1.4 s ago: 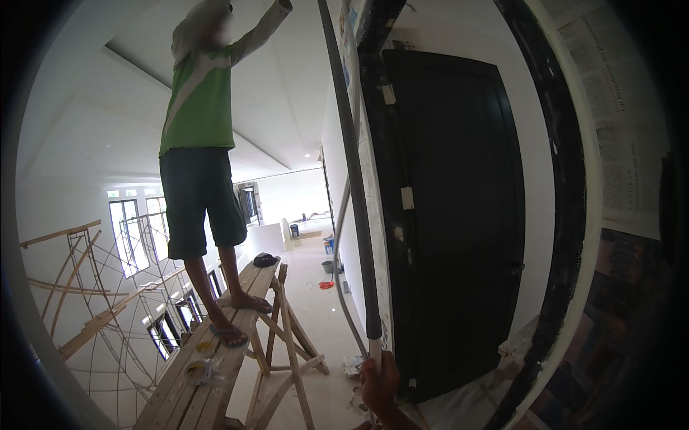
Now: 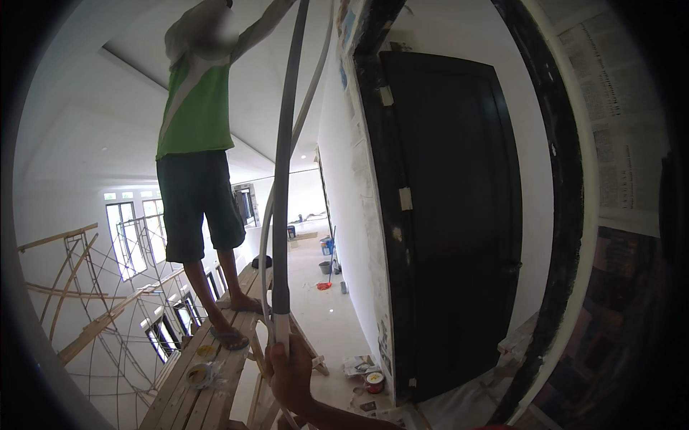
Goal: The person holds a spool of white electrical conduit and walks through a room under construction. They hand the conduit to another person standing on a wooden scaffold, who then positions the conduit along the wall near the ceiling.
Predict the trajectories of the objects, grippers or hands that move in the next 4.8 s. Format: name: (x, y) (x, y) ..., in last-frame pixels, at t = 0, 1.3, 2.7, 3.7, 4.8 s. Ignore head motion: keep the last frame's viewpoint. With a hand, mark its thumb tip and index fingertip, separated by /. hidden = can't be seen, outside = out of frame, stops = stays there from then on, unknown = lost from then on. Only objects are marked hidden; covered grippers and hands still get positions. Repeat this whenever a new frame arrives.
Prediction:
long grey pole with white handle and attached white conduit: (282, 183) (285, 173) (324, 197) (338, 243) (302, 259)
left hand: (297, 429)/(292, 412) (242, 372)/(232, 357) (306, 363)/(304, 367) (331, 357)/(329, 339) (313, 345)/(327, 347)
right hand: (278, 343)/(274, 347) (257, 329)/(257, 334) (310, 327)/(314, 325) (322, 328)/(325, 327) (372, 395)/(363, 405)

